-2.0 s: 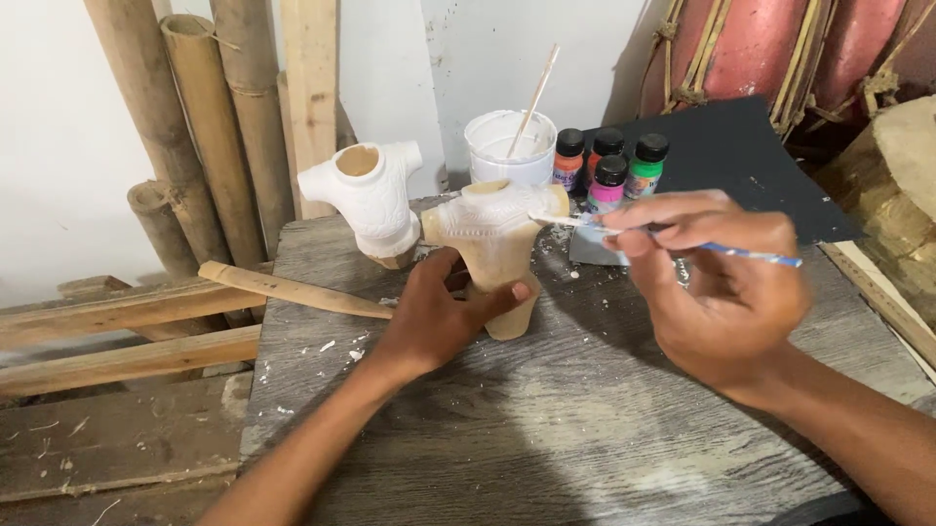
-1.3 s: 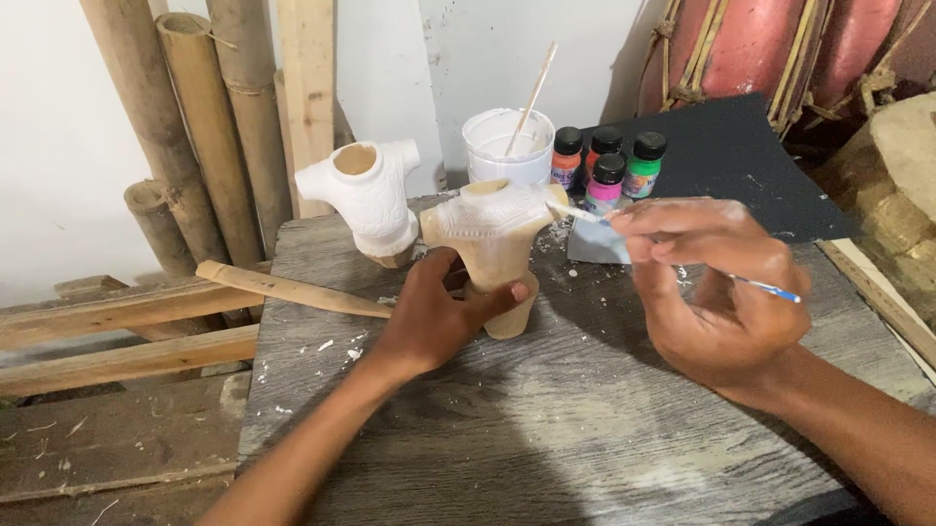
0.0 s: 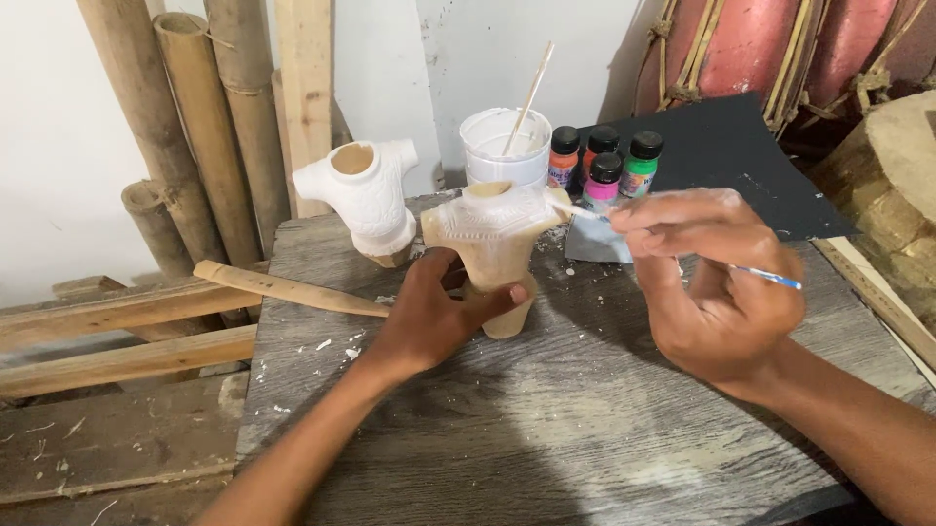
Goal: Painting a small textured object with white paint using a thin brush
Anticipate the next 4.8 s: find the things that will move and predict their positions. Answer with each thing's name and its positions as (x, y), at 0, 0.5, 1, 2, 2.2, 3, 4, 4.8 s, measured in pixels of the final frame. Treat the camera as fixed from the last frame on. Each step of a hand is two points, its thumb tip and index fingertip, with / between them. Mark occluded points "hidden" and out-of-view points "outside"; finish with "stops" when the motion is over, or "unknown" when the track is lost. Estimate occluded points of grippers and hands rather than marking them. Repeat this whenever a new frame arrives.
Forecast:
thin blue-handled paintbrush: (679, 245) (674, 269) (631, 288) (678, 288) (644, 299) (674, 285) (667, 283) (650, 301)
right hand: (634, 236)/(654, 247) (633, 262)/(652, 263) (601, 290)/(599, 289) (642, 275)/(660, 282) (616, 280)/(604, 289) (637, 275)/(648, 281) (631, 276)/(636, 276) (625, 305)/(617, 289)

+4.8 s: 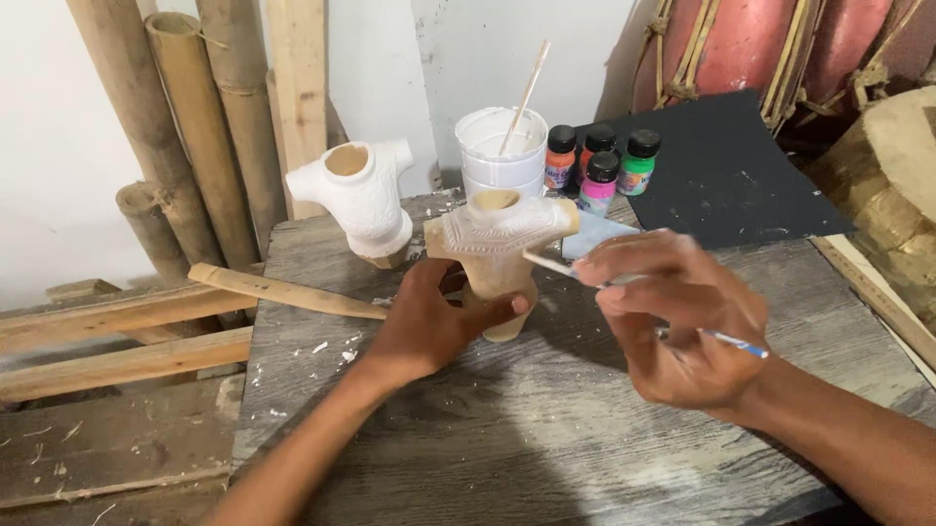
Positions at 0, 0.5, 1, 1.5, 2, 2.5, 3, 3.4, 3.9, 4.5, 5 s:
thin blue-handled paintbrush: (645, 304) (696, 276) (685, 273) (647, 266) (646, 310) (644, 319) (616, 328) (627, 329) (592, 355) (594, 353) (554, 373)
right hand: (620, 308)/(612, 292) (648, 263)/(652, 266) (655, 265)/(660, 266) (624, 250)/(617, 269) (610, 299)/(599, 296) (607, 288)/(587, 303) (578, 312)/(576, 314) (602, 309)/(589, 316) (567, 356)/(553, 352) (557, 350)/(557, 352) (516, 380)/(531, 380)

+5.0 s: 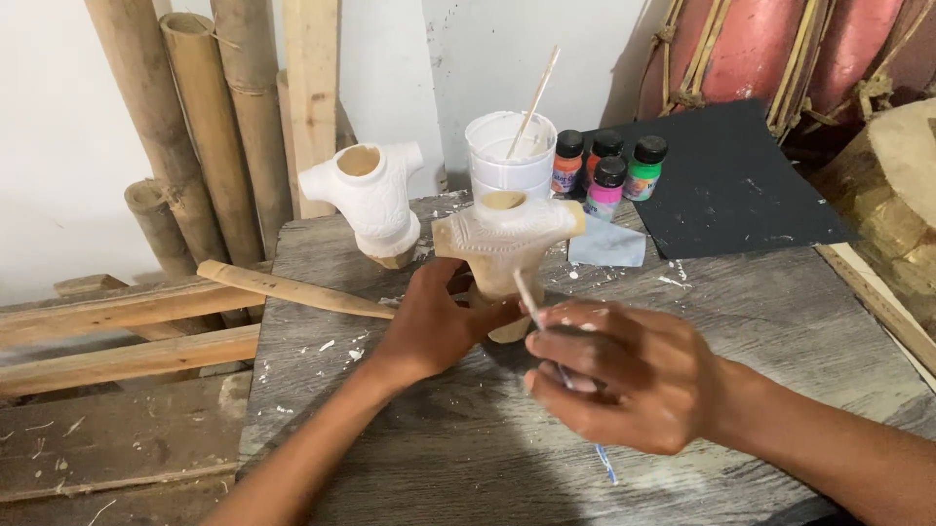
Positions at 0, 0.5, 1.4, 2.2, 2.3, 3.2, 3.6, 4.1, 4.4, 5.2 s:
thin blue-handled paintbrush: (566, 376) (576, 377) (565, 378) (577, 369) (570, 372) (568, 375) (588, 385) (600, 365) (609, 345) (585, 369)
left hand: (529, 308)/(520, 271) (529, 310)/(518, 283) (529, 311)/(520, 274) (535, 312)/(523, 288) (532, 315)/(526, 296) (529, 316)/(520, 296) (534, 312)/(517, 283) (535, 309)/(511, 275) (536, 305)/(526, 280) (529, 312)/(523, 287)
right hand: (528, 382)/(543, 382) (544, 386)/(548, 380) (534, 382)/(540, 383) (530, 374)/(554, 370) (525, 377)/(541, 378) (528, 382)/(547, 380) (555, 384)/(556, 390) (550, 376)/(570, 371) (578, 349)/(571, 354) (547, 386)/(562, 381)

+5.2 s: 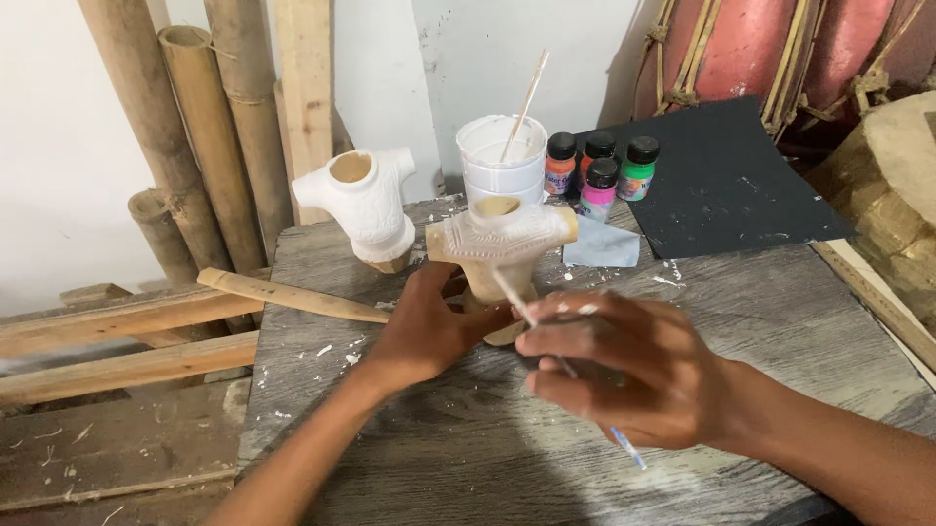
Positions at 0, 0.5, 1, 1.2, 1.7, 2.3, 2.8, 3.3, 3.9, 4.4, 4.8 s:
tan carved wooden torso figure: (497, 262) (499, 262) (498, 260) (499, 265) (502, 270) (503, 271) (506, 274) stops
thin blue-handled paintbrush: (569, 368) (583, 367) (567, 386) (641, 349) (712, 256) (731, 306) (728, 296) (731, 281) (728, 313) (719, 285) (716, 343)
left hand: (519, 313)/(513, 288) (524, 308)/(508, 274) (522, 312)/(506, 270) (529, 304)/(517, 277) (530, 312)/(522, 291) (528, 317)/(522, 287) (530, 320)/(515, 308) (528, 320)/(521, 294) (531, 320)/(520, 298) (532, 326)/(524, 281) (529, 326)/(518, 292)
right hand: (532, 386)/(546, 381) (540, 379)/(555, 370) (540, 401)/(544, 391) (602, 343)/(590, 346) (680, 247)/(677, 259) (702, 289)/(700, 301) (695, 290)/(685, 294) (696, 268)/(698, 278) (691, 300)/(691, 310) (681, 275)/(686, 284) (677, 328)/(662, 335)

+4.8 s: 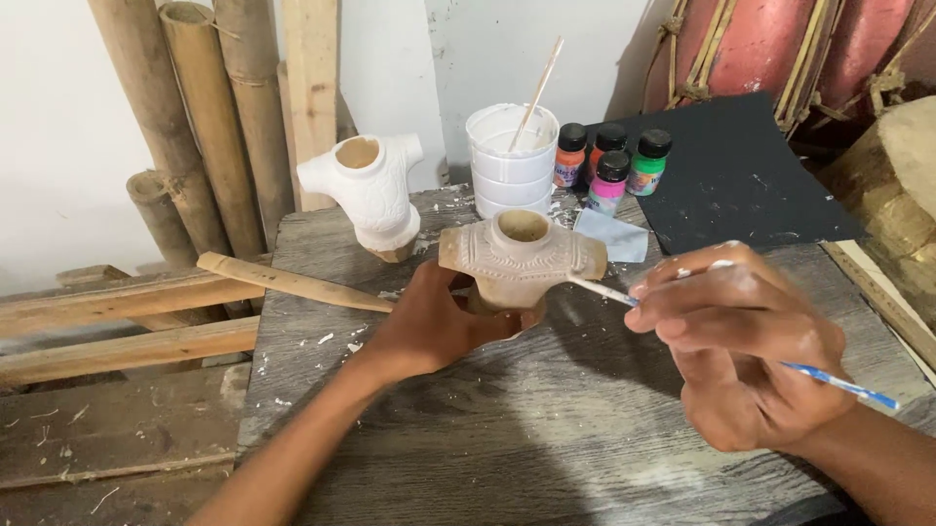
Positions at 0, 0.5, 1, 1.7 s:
thin blue-handled paintbrush: (733, 342) (732, 288) (709, 373) (698, 360)
right hand: (692, 326)/(677, 332) (690, 272)/(697, 278) (651, 358)/(639, 362) (663, 349)/(648, 345)

